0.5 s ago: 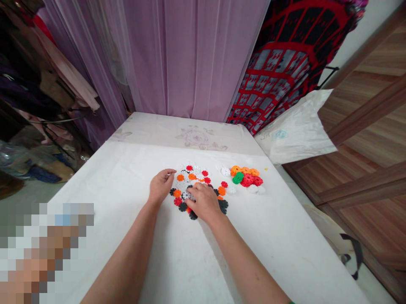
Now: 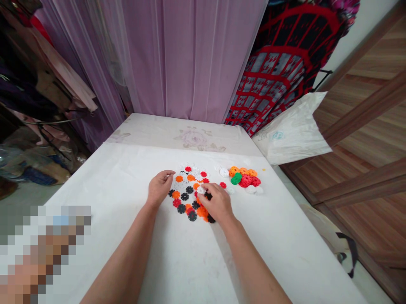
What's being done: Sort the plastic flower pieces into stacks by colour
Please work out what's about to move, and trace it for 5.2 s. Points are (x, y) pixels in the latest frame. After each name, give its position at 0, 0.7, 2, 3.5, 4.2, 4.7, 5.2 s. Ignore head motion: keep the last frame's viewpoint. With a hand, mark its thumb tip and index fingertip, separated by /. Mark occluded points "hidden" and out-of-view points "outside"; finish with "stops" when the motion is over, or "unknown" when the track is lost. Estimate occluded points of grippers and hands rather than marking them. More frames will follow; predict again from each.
white plastic flower piece: (201, 191) (232, 187) (230, 189) hidden hidden hidden hidden
white plastic flower piece: hidden (191, 198) (191, 197) (230, 188) hidden hidden hidden
right hand: (201, 193)/(200, 188) (233, 192)/(234, 183) (191, 200)/(193, 198) (230, 192)/(233, 183) stops

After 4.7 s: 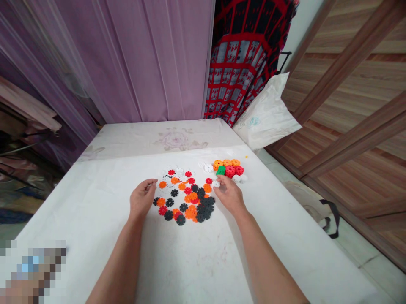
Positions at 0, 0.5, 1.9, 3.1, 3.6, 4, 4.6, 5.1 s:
stack of white flower pieces: (216, 184) (216, 185) (226, 183) stops
right hand: (216, 188)/(216, 177) (215, 189)/(218, 177) (227, 188)/(230, 181) (228, 183)/(229, 178) (229, 184)/(229, 177) (223, 196)/(218, 192) (216, 200)/(212, 189) (222, 195)/(217, 187)

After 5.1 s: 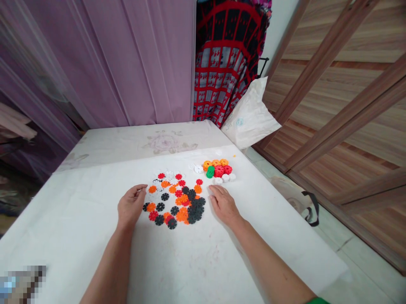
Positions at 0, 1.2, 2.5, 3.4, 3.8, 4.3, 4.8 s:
left hand: (144, 191)/(145, 188) (144, 190)/(145, 188) (141, 197)/(146, 193) (160, 205)/(164, 193) (163, 209)/(169, 202) (190, 231)/(177, 201) (184, 214)/(181, 197)
right hand: (212, 195)/(207, 187) (219, 192)/(215, 193) (200, 184)/(196, 181) (178, 198)/(171, 189) (182, 202)/(176, 199) (184, 190)/(181, 189) (192, 189)/(188, 186)

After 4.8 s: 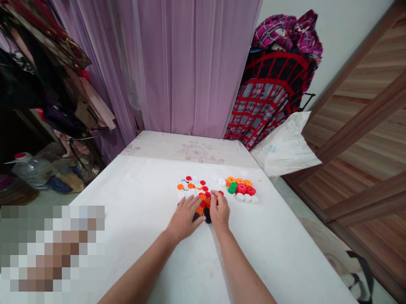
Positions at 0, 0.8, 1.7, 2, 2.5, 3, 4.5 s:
white plastic flower piece: hidden hidden (185, 210) (184, 211) (220, 192) (214, 189) (214, 187)
left hand: (202, 216)/(202, 200) (179, 197)/(180, 190) (180, 205)/(183, 190) (178, 203)/(183, 191) (185, 205)/(186, 202) (185, 203)/(186, 201) (182, 197)/(184, 198)
right hand: (214, 196)/(210, 193) (197, 200)/(196, 199) (186, 211)/(188, 213) (184, 211)/(184, 210) (220, 193)/(220, 195) (217, 188)/(216, 190) (218, 187)/(216, 188)

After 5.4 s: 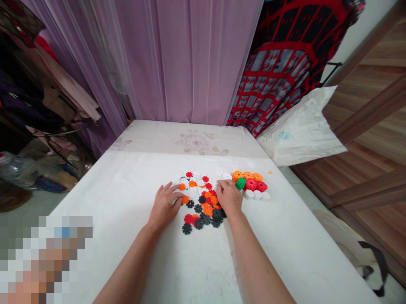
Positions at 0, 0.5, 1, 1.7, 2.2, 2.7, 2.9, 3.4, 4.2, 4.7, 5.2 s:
white plastic flower piece: (196, 194) (196, 194) (195, 195) (195, 194) (219, 183) (218, 183) (218, 183) hidden hidden hidden hidden
white plastic flower piece: hidden hidden hidden hidden hidden hidden (200, 190) (201, 190) (207, 187) (218, 184) (217, 184)
right hand: (219, 186)/(216, 183) (206, 191)/(203, 189) (193, 197)/(194, 195) (196, 196)/(195, 193) (220, 188)/(223, 181) (219, 188)/(222, 181) (219, 188)/(221, 181) (208, 191)/(207, 190) (207, 192)/(209, 186) (217, 187)/(220, 183) (219, 188)/(220, 184)

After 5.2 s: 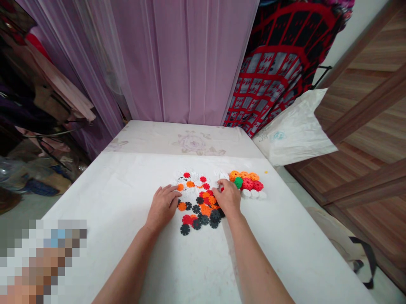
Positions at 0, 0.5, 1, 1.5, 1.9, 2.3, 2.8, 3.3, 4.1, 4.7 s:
white plastic flower piece: (193, 193) (193, 193) (192, 195) (193, 195) (193, 196) (192, 195) (217, 182) (217, 185) stops
right hand: (217, 188)/(217, 184) (209, 188)/(208, 192) (193, 200)/(194, 198) (193, 199)/(194, 197) (194, 198)/(194, 195) (195, 196)/(191, 193) (220, 182)/(220, 183) (220, 184)/(219, 185) (221, 188)/(219, 187) (223, 188)/(219, 187)

